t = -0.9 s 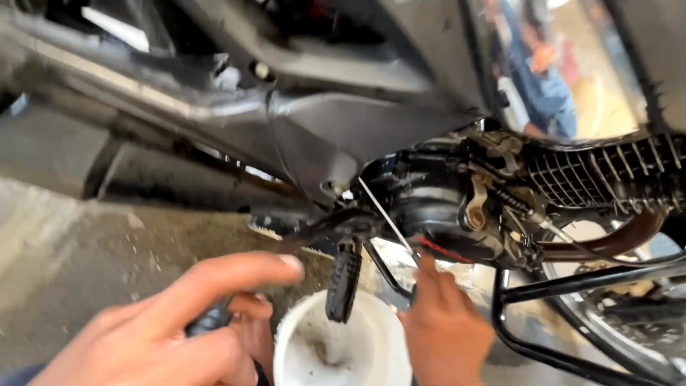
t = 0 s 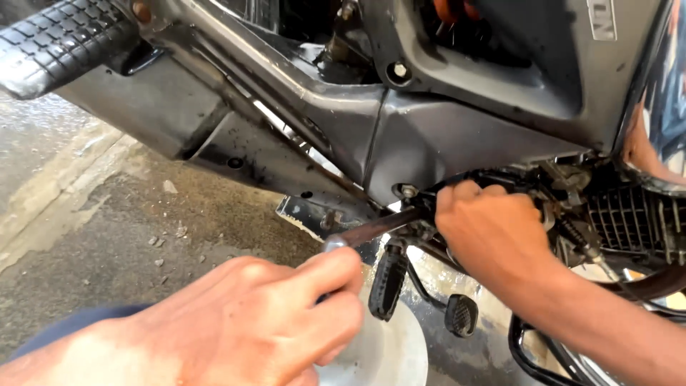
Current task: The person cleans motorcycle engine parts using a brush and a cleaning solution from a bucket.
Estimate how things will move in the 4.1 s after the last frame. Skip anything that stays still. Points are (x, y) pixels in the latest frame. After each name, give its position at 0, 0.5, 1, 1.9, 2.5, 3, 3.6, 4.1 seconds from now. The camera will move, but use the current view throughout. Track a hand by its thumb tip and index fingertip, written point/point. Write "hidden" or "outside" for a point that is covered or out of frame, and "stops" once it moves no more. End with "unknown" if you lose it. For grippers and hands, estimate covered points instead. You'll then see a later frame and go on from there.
thin cleaning brush: (431, 194) (449, 187) (452, 189) (483, 171) (484, 173) (485, 168) (485, 171) hidden
metal kick-start lever with rubber grip: (359, 234) (360, 222) (360, 228) (361, 225) (361, 216) (359, 211) (341, 224) (346, 225)
left hand: (314, 373)/(325, 334) (300, 349)/(317, 319) (288, 362)/(302, 327) (309, 343)/(305, 316) (309, 334)/(306, 306) (301, 347)/(316, 303) (281, 351)/(288, 316) (286, 347)/(278, 319)
right hand: (481, 211)/(481, 199) (503, 206)/(504, 195) (511, 213)/(507, 200) (538, 197)/(539, 187) (544, 216)/(543, 199) (553, 203)/(559, 203) (534, 205)/(535, 190) (547, 212)/(546, 192)

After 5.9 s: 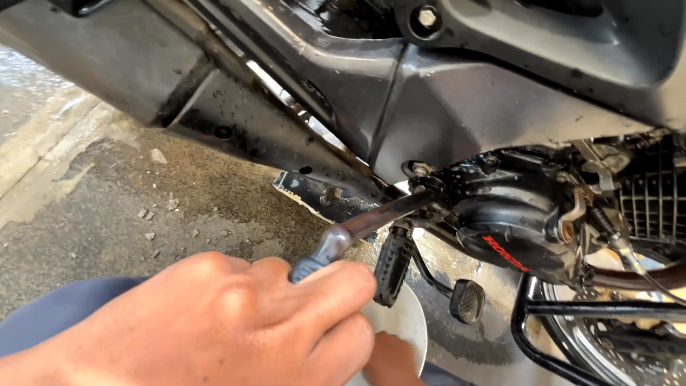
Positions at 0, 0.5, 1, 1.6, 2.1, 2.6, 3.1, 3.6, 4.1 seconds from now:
thin cleaning brush: hidden (572, 322) hidden hidden hidden (529, 171) (509, 176) (518, 163) (523, 160)
metal kick-start lever with rubber grip: (364, 223) (378, 219) (374, 232) (373, 223) (381, 226) (381, 236) (382, 235) (376, 230) (372, 221)
left hand: (300, 346)/(295, 323) (301, 347)/(297, 320) (301, 343)/(306, 333) (291, 338)/(307, 314) (298, 350)/(321, 322) (305, 364)/(331, 340) (304, 368)/(321, 350) outside/(315, 337) (301, 352)/(327, 324)
right hand: (366, 382)/(364, 372) (637, 366)/(618, 337) (531, 185)/(539, 188) (527, 191)/(530, 188) (530, 194)/(533, 194) (601, 214)/(594, 193) (577, 210)/(575, 196) (581, 200)/(580, 188) (570, 209)/(572, 175)

